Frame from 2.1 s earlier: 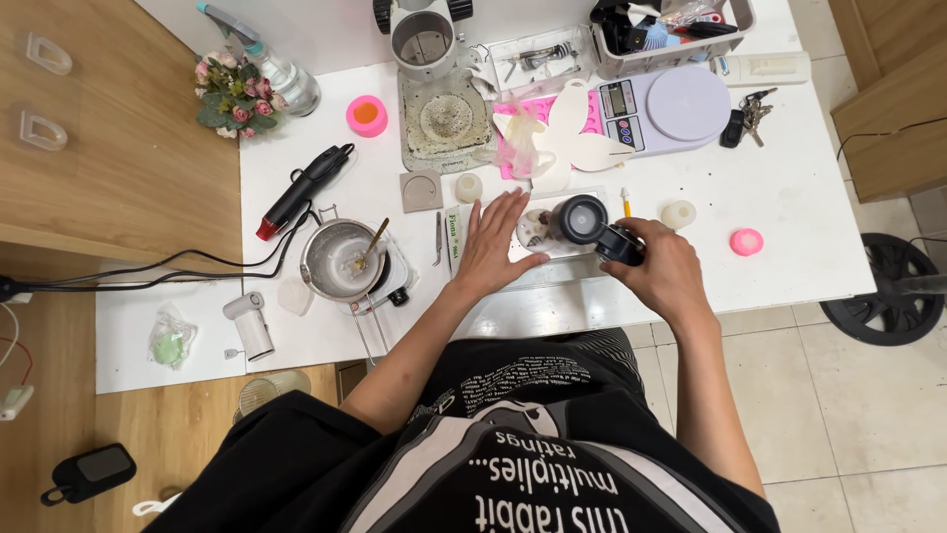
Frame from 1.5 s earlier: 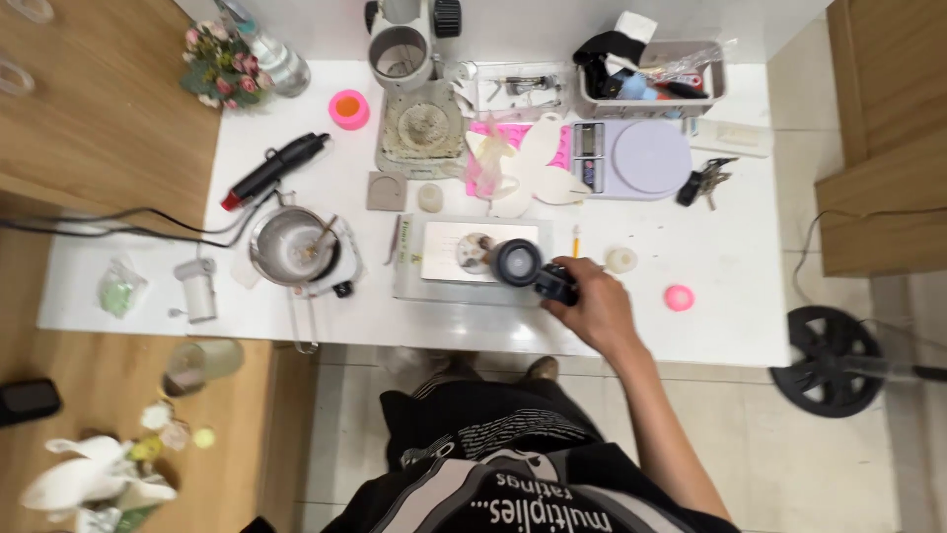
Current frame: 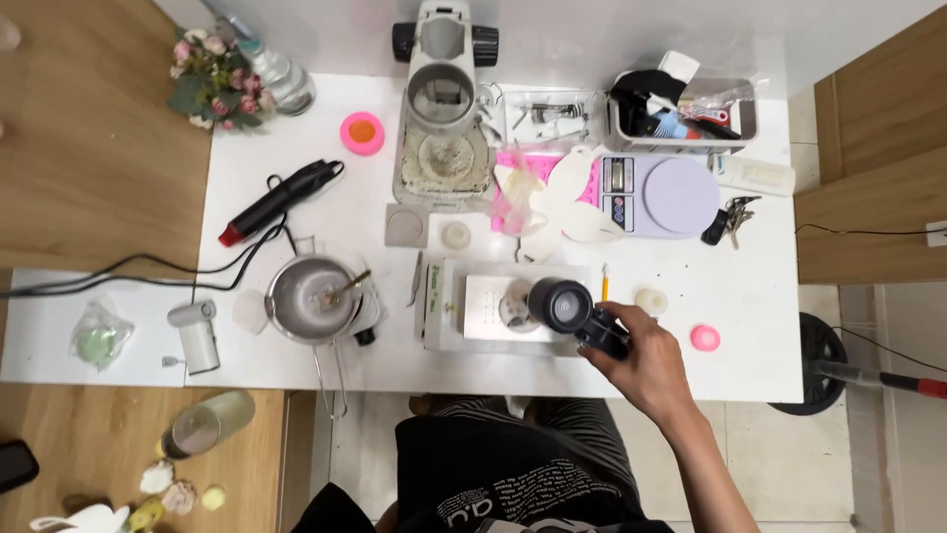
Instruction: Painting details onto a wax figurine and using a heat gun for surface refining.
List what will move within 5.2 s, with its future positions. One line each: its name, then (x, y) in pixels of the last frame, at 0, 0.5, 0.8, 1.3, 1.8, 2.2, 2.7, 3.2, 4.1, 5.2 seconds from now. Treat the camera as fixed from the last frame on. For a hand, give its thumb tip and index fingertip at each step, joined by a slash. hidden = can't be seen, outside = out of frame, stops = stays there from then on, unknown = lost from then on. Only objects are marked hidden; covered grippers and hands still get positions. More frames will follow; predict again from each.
black handheld fan: (577, 315) (582, 355) (596, 375) (610, 375) (608, 365) (608, 363) (595, 367) (584, 373) (594, 274) (624, 354)
right hand: (584, 355)/(603, 309) (578, 399)/(606, 359) (588, 416)/(620, 378) (598, 418)/(630, 382) (594, 409)/(625, 376) (596, 406)/(626, 374) (587, 412)/(619, 375) (579, 412)/(611, 376) (598, 309)/(616, 286) (615, 398)/(655, 359)

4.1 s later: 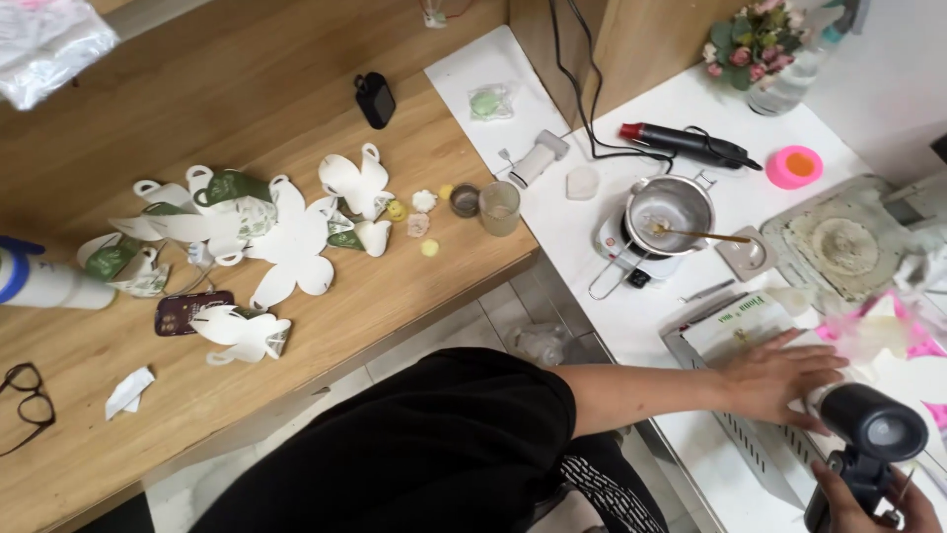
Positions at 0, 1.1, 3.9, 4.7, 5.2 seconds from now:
black handheld fan: (864, 452) (907, 516) outside outside outside
green wax leaf in a clear bag: (488, 102) (488, 102) (745, 227) outside outside
left hand: (824, 441)/(839, 377) (825, 461)/(838, 397) (726, 304)/(707, 156) (829, 453)/(880, 307) (821, 444)/(919, 417)
right hand: (825, 477)/(868, 484) (850, 529)/outside outside outside outside

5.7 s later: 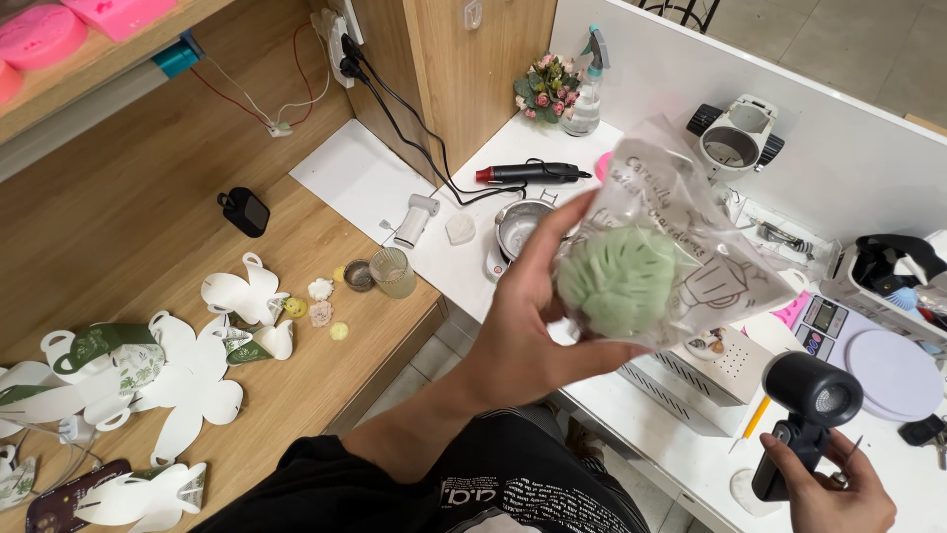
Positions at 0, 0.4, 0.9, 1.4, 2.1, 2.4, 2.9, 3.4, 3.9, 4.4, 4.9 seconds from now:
black handheld fan: (805, 416) (801, 416) (790, 419) (776, 417) (777, 421) (782, 419) (764, 409) (779, 414) stops
green wax leaf in a clear bag: (633, 266) (636, 262) (612, 273) (453, 287) (455, 254) stops
left hand: (637, 348)/(599, 194) (630, 353)/(650, 254) (624, 331)/(582, 228) (472, 304)/(452, 285) (458, 286)/(454, 285) (516, 275)/(515, 273) (637, 352)/(642, 349) (723, 420)/(711, 410) (792, 484)/(779, 469) (736, 376)/(703, 367) (711, 366)/(724, 306)
right hand: (770, 441)/(817, 440) (767, 440)/(808, 436) (755, 444)/(798, 442) (744, 442)/(785, 436) (746, 443)/(798, 436) (750, 438)/(793, 436) (733, 432)/(780, 431) (747, 434)/(792, 432) stops

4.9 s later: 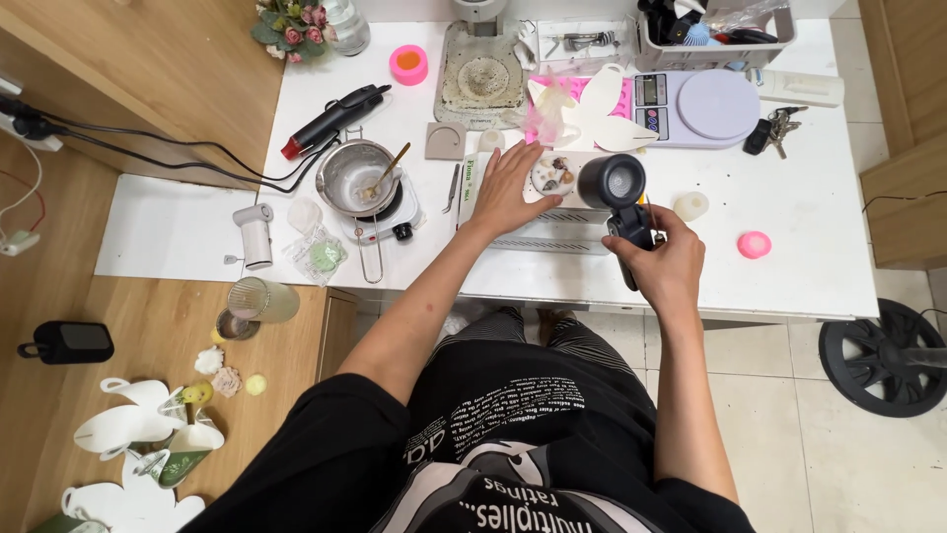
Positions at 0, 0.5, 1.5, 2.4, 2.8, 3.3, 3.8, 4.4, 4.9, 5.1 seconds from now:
black handheld fan: (621, 206) (623, 203) (623, 200) (622, 198) (630, 175) (606, 133) (662, 154) (609, 135) (570, 157) (600, 144)
right hand: (606, 240)/(640, 214) (609, 238)/(640, 209) (608, 236)/(642, 210) (605, 235)/(639, 205) (611, 217)/(645, 187) (603, 184)/(640, 140) (654, 208)/(696, 169) (608, 186)/(641, 144) (575, 205)/(602, 161) (602, 193)/(629, 156)

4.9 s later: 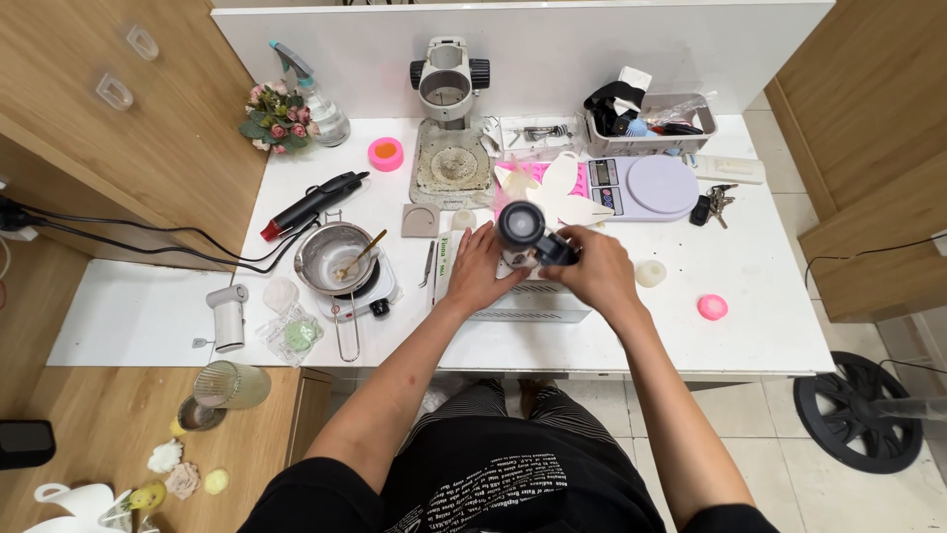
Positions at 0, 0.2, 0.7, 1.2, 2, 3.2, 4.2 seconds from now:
black handheld fan: (533, 235) (558, 223) (536, 237) (567, 263) (560, 261) (574, 259) (567, 268)
left hand: (528, 273)/(508, 234) (527, 269)/(507, 228) (529, 274)/(506, 235) (530, 276)/(509, 233) (528, 277)/(507, 234) (527, 274)/(506, 233) (631, 366)/(642, 327)
right hand: (542, 277)/(562, 238) (565, 266)/(585, 232) (546, 281)/(566, 241) (576, 308)/(593, 268) (563, 305)/(584, 269) (574, 301)/(601, 266) (562, 308)/(590, 280)

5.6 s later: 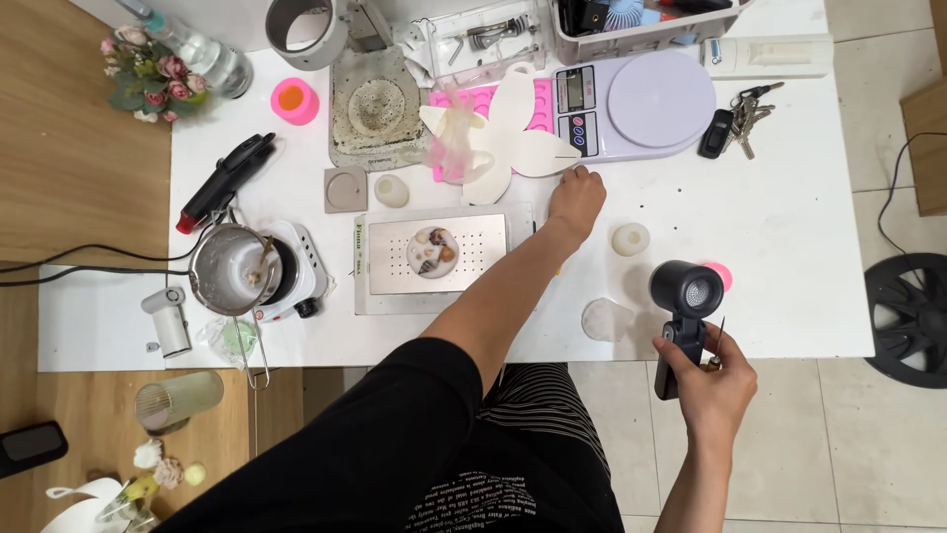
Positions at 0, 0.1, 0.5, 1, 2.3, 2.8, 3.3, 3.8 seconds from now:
black handheld fan: (684, 315) (683, 316) (684, 321) (616, 311) (574, 326) (588, 294) (572, 302) (562, 312)
left hand: (575, 208)/(580, 189) (576, 211)/(580, 189) (592, 206)/(597, 180) (435, 286)/(443, 245) (263, 371)/(267, 349) (110, 425)/(108, 418) (109, 492)/(91, 459) outside
right hand: (659, 342)/(692, 329) (659, 343)/(691, 331) (657, 347)/(692, 334) (593, 346)/(631, 322) (558, 364)/(597, 333) (578, 338)/(612, 313) (560, 346)/(597, 318) (547, 353)/(587, 317)

